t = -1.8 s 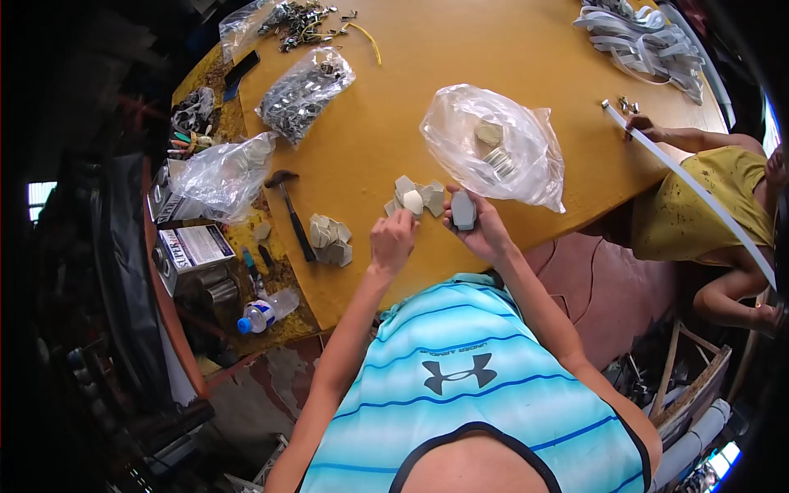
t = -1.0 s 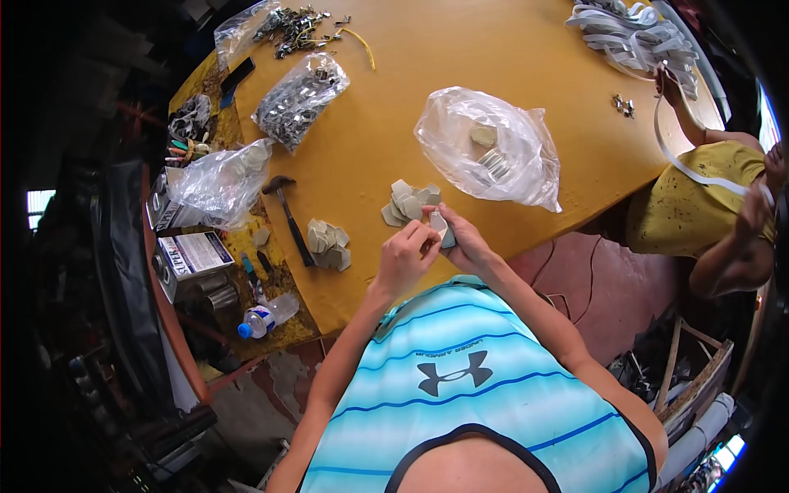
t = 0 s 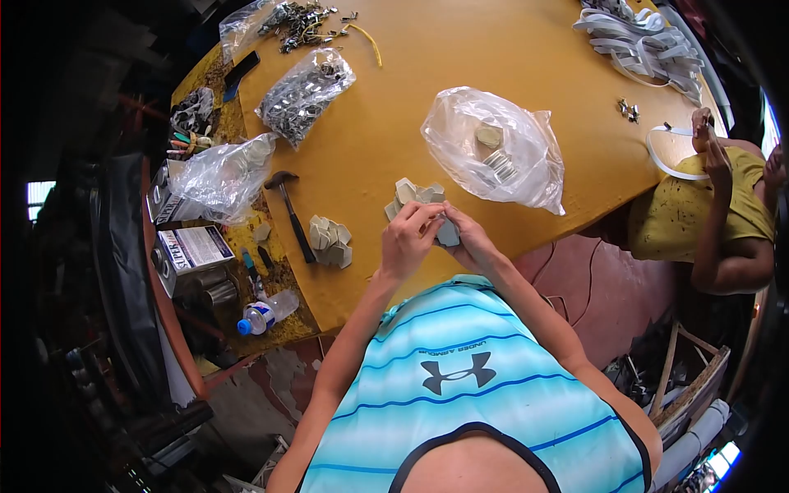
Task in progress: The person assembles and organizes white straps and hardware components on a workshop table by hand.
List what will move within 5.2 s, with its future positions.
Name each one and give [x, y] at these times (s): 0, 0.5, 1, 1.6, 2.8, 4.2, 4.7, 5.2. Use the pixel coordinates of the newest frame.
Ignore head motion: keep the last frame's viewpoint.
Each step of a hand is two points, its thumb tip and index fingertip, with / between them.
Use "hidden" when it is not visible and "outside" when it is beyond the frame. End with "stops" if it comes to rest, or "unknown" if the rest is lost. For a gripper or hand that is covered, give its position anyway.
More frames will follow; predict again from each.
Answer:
stack of gray pentagon patches: [448, 232] [454, 230] [465, 210] [453, 228] [447, 231] [469, 208] [457, 222] [452, 215]
left hand: [440, 221]/[440, 209] [444, 234]/[441, 232] [419, 228]/[415, 227] [439, 224]/[439, 214] [435, 223]/[433, 216] [425, 236]/[420, 237] [435, 227]/[432, 221] [445, 240]/[441, 238]
right hand: [448, 201]/[428, 206] [455, 201]/[435, 205] [472, 191]/[454, 187] [457, 199]/[434, 205] [447, 203]/[424, 208] [475, 189]/[457, 188] [465, 198]/[443, 200] [457, 194]/[436, 197]

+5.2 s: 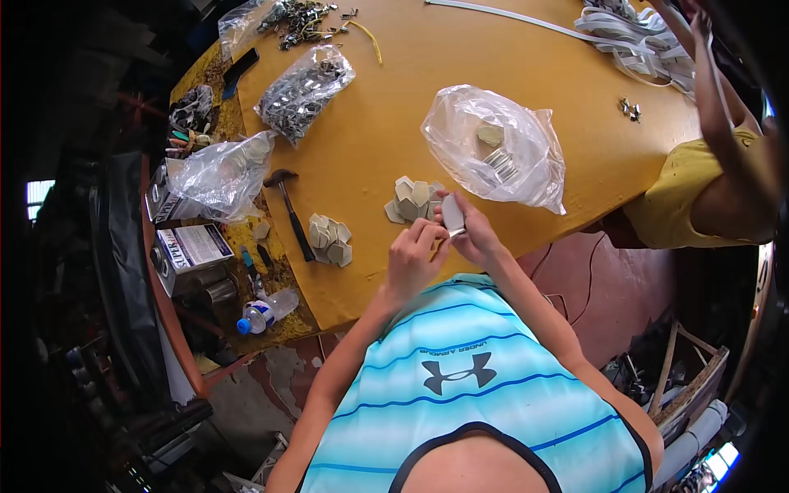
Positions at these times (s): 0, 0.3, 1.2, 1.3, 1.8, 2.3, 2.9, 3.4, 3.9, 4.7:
stack of gray pentagon patches: [452, 214] [460, 210] [455, 213] [461, 208] [446, 221] [442, 231] [475, 200] [448, 216] [446, 221] [460, 207]
left hand: [445, 240]/[442, 238] [415, 218]/[409, 219] [452, 250]/[450, 248] [440, 241]/[437, 240] [436, 223]/[433, 213] [431, 216]/[429, 212] [426, 215]/[421, 217] [432, 214]/[431, 203] [434, 223]/[431, 223] [416, 217]/[411, 220]
right hand: [458, 193]/[436, 196] [467, 189]/[442, 189] [460, 194]/[437, 197] [468, 190]/[446, 190] [455, 192]/[430, 199] [445, 202]/[423, 209] [483, 179]/[465, 176] [455, 189]/[431, 195] [448, 192]/[426, 199] [466, 187]/[444, 187]

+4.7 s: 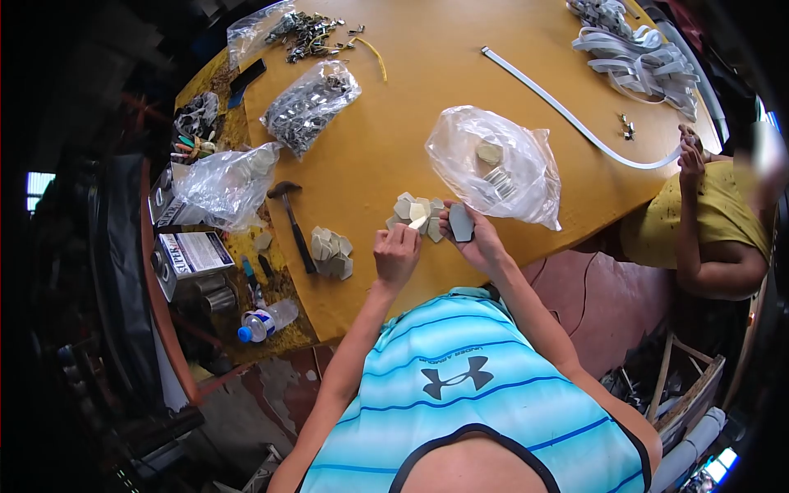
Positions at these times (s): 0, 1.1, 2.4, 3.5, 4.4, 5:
stack of gray pentagon patches: [460, 223] [444, 233] [455, 231] [456, 231] [440, 235] [455, 232]
left hand: [418, 232]/[413, 235] [445, 242]/[442, 237] [449, 252]/[443, 240] [419, 223]/[415, 218] [433, 237]/[429, 233] [398, 203]/[399, 196]
right hand: [466, 204]/[445, 204] [456, 207]/[429, 215] [469, 210]/[440, 216] [469, 209]/[438, 217] [451, 210]/[421, 217] [467, 209]/[437, 217]

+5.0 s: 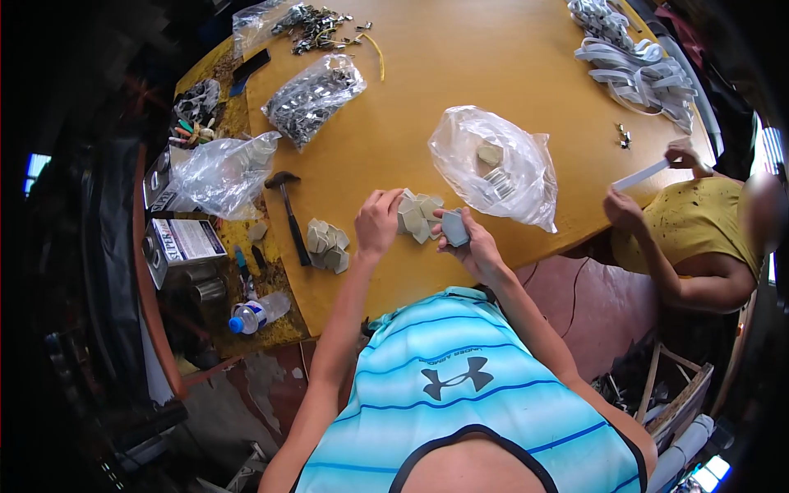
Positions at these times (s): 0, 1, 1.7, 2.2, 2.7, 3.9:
stack of gray pentagon patches: [455, 228] [462, 212] [439, 228] [438, 230] [459, 219] [455, 211]
left hand: [399, 197]/[400, 191] [412, 227]/[408, 228] [421, 229]/[416, 223] [433, 241]/[431, 239] [410, 219]/[408, 218] [400, 226]/[395, 227]
right hand: [468, 206]/[438, 213] [475, 194]/[448, 196] [451, 206]/[424, 213] [448, 208]/[422, 214] [468, 203]/[446, 202] [464, 196]/[445, 193]

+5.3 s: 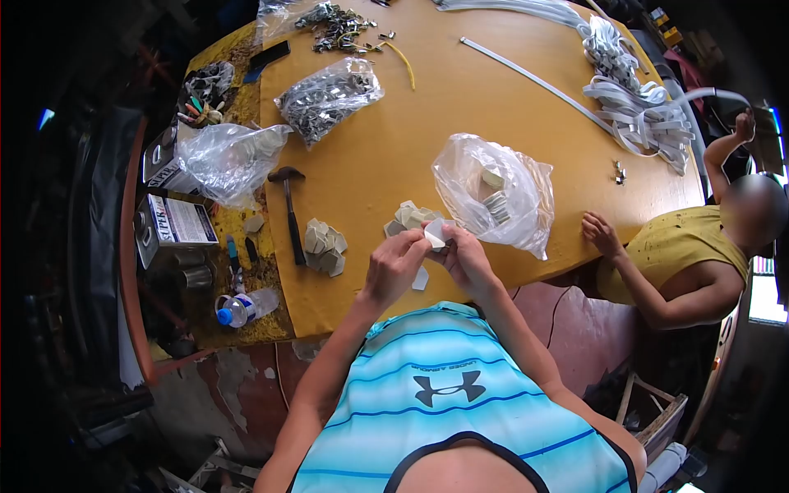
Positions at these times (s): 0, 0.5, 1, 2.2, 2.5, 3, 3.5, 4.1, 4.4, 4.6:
stack of gray pentagon patches: [438, 238] [454, 224] [426, 236] [363, 241] [369, 263] [392, 256] [397, 240] [413, 249] [389, 218] hidden
left hand: [421, 249]/[425, 244] [408, 232]/[408, 227] [425, 244]/[423, 229] [380, 249]/[372, 249] [368, 259]/[367, 256] [388, 252]/[387, 241] [402, 245]/[399, 248] [407, 256]/[408, 258] [387, 238]/[384, 235] [409, 244]/[411, 239]
right hand: [448, 223]/[427, 225] [466, 216]/[453, 213] [438, 227]/[426, 229] [423, 251]/[418, 240] [428, 238]/[425, 229] [406, 251]/[402, 250] [410, 254]/[406, 245] [435, 238]/[432, 240] [482, 213]/[478, 210] [467, 220]/[465, 213]

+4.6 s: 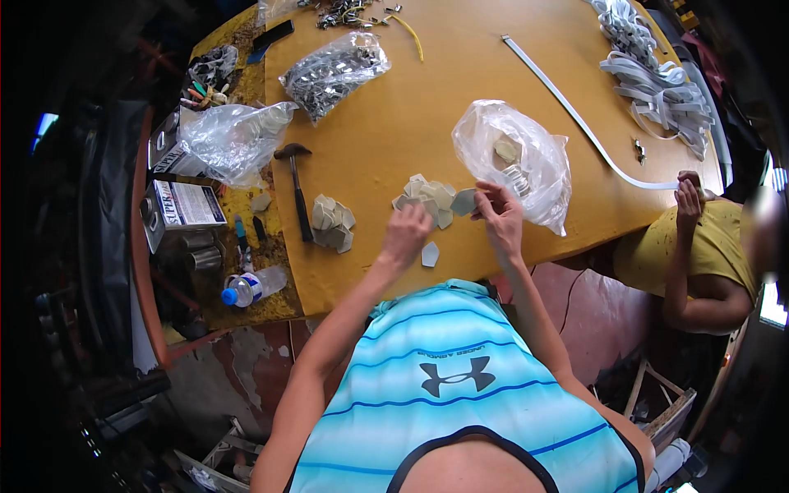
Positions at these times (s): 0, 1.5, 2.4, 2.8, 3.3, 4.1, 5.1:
clear plastic bag with stacked patches: [514, 160] [514, 160] [526, 166] [370, 86] [168, 57] [238, 77] [238, 77]
left hand: [419, 218]/[421, 213] [418, 197]/[419, 191] [410, 218]/[412, 214] [363, 234]/[365, 228] [320, 269]/[325, 264] [299, 230]/[302, 227] [405, 288]/[396, 289]
right hand: [478, 194]/[476, 186] [457, 233]/[458, 227] [566, 139]/[567, 128] [396, 23]/[391, 21] [164, 15]/[158, 19] [521, 133]/[522, 139] [524, 239]/[550, 231]

